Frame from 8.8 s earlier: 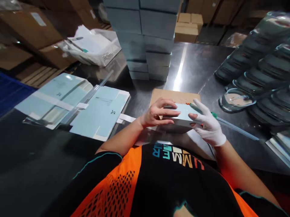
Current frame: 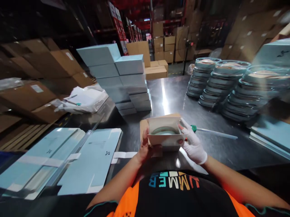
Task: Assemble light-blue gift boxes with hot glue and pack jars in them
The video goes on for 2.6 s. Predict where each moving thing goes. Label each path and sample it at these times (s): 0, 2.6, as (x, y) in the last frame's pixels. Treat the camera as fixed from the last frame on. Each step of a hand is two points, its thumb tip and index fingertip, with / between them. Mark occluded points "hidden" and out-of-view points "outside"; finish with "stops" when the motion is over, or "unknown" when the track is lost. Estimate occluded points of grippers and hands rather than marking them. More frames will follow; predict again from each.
left hand: (161, 147)/(156, 132) (157, 134)/(154, 125)

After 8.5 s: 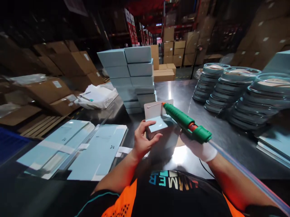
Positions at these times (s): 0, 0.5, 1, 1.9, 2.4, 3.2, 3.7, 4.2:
green hot glue gun: (187, 123) (186, 134) (201, 131) stops
light-blue gift box: (162, 133) (161, 136) (167, 132) (171, 142) (159, 105) (171, 119) (170, 139) (163, 142)
round glass jar: (274, 84) (274, 84) (274, 84) (274, 84) (285, 86) (218, 89) (186, 119) (165, 137)
left hand: (160, 133)/(154, 124) (154, 128)/(148, 121) (161, 137)/(157, 127) (165, 143)/(169, 134) (148, 120)/(139, 105) (160, 136)/(151, 122) (160, 147)/(152, 132) unknown
right hand: (177, 133)/(177, 133) (185, 124)/(191, 133) (174, 122)/(175, 117) (171, 141)/(165, 120) (260, 85)/(260, 88) (239, 79)/(236, 87) (198, 113)/(194, 113) (173, 148)/(172, 132)

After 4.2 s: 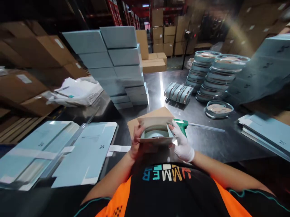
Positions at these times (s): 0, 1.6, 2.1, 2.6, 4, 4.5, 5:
light-blue gift box: (155, 137) (158, 131) (154, 128) (157, 129) (162, 143) (159, 135) (156, 96)

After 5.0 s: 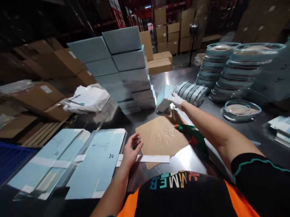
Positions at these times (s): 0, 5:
light-blue gift box: (164, 99) (146, 101)
right hand: (165, 97)/(170, 95) (193, 127)/(195, 127)

